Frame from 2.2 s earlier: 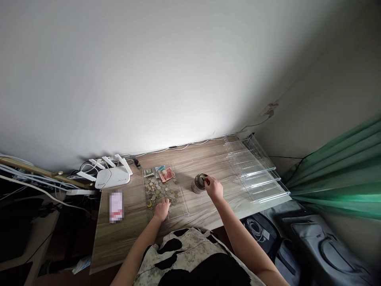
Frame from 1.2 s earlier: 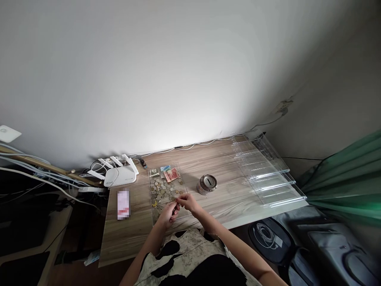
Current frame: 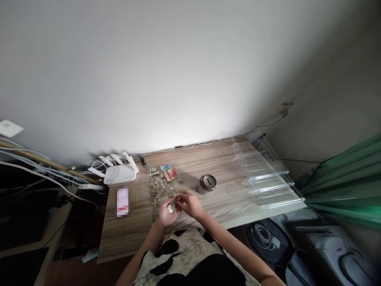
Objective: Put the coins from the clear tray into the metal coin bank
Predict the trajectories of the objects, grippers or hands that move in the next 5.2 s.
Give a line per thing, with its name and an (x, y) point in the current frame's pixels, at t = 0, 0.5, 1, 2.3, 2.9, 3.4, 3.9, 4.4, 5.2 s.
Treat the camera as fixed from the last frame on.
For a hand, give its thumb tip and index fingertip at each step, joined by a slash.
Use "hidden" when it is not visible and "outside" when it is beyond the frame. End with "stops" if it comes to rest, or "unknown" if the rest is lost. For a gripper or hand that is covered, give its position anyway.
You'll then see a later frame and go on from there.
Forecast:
small metal coin: hidden (197, 185) (208, 180) hidden hidden hidden hidden hidden hidden
small metal coin: hidden hidden hidden (174, 202) (207, 180) hidden hidden hidden hidden
left hand: (173, 198)/(178, 195) (170, 200)/(173, 198) (169, 197)/(172, 202) (171, 197)/(175, 208) (170, 200)/(170, 197) (170, 198)/(169, 193) (169, 199)/(170, 195) stops
right hand: (177, 203)/(174, 200) (197, 184)/(198, 186) (211, 182)/(211, 183) (174, 200)/(176, 203) (208, 181)/(207, 178) (171, 199)/(169, 200) (211, 182)/(209, 180) (203, 183)/(200, 180) (208, 181)/(207, 181)

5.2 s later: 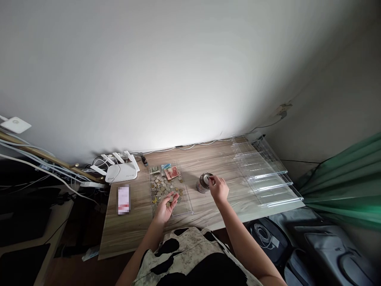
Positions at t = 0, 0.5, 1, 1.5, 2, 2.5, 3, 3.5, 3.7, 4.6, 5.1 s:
small metal coin: hidden hidden hidden (197, 180) (210, 178) hidden hidden hidden hidden hidden hidden
right hand: (208, 179)/(207, 179) (210, 180)/(209, 180) (190, 189)/(187, 187) (200, 182)/(198, 179) (212, 181)/(210, 179) (186, 193)/(183, 189) (204, 179)/(202, 179) (209, 179)/(208, 177) (195, 186)/(192, 184) (212, 180)/(210, 180) (183, 192)/(180, 191)

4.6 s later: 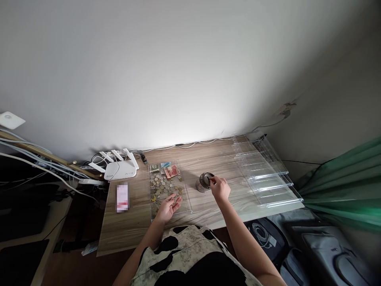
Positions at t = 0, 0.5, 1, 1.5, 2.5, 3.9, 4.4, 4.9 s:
left hand: (175, 198)/(175, 194) (175, 197)/(176, 198) (175, 200)/(177, 195) (177, 197)/(178, 200) (170, 199)/(169, 199) (164, 189)/(165, 184) (165, 188)/(164, 190) (168, 183)/(166, 189)
right hand: (212, 180)/(211, 180) (182, 192)/(180, 191) (202, 179)/(202, 180) (211, 180)/(209, 179) (210, 177)/(209, 177) (196, 193)/(192, 192) (194, 196)/(190, 196) (182, 192)/(179, 191)

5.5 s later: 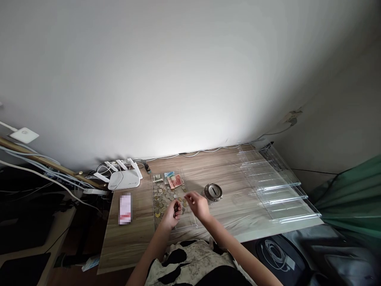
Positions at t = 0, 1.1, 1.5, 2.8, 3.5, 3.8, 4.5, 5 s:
handful of coins: (176, 209) (174, 212) (173, 212) (175, 214) (176, 217) stops
left hand: (178, 199)/(178, 204) (174, 201)/(180, 199) (172, 203)/(178, 200) (176, 205)/(179, 203) (178, 206)/(178, 210) (178, 204)/(179, 212) (178, 208)/(180, 209) (180, 208)/(182, 205)
right hand: (187, 196)/(186, 199) (179, 208)/(175, 207) (215, 191)/(214, 191) (182, 211)/(181, 214) (214, 191)/(215, 193) (192, 201)/(191, 201) (214, 192)/(211, 190) (201, 196)/(197, 194)

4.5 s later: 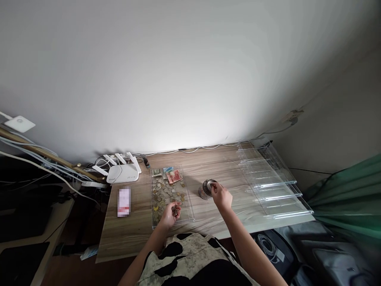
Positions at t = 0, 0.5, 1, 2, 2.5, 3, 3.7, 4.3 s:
small metal coin: hidden hidden hidden hidden (181, 203) (213, 185) (214, 185) hidden
left hand: (176, 202)/(179, 203) (179, 202)/(180, 200) (176, 201)/(180, 205) (178, 200)/(180, 200) (179, 201)/(183, 204) (179, 204)/(178, 204) (180, 208)/(179, 207) (181, 200)/(182, 211)
right hand: (212, 188)/(210, 185) (199, 191)/(196, 189) (195, 191)/(193, 191) (193, 194)/(190, 194) (185, 200)/(185, 202) (215, 189)/(214, 189) (215, 188)/(214, 188) (183, 202)/(181, 205)

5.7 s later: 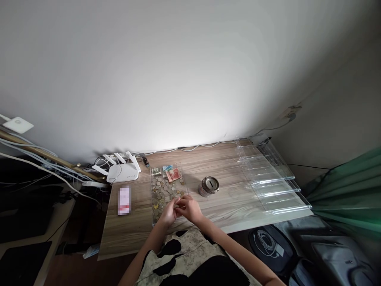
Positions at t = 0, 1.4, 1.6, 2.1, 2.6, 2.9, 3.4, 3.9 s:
small metal coin: hidden hidden hidden (183, 201) (211, 183) stops
left hand: (176, 197)/(182, 198) (177, 201)/(175, 202) (177, 201)/(175, 202) (181, 201)/(181, 203) (172, 203)/(172, 203) (165, 204)/(166, 201) (161, 195)/(164, 190) (167, 195)/(163, 185)
right hand: (177, 207)/(176, 206) (213, 184)/(212, 185) (212, 184)/(211, 182) (187, 199)/(185, 201) (212, 185)/(211, 186) stops

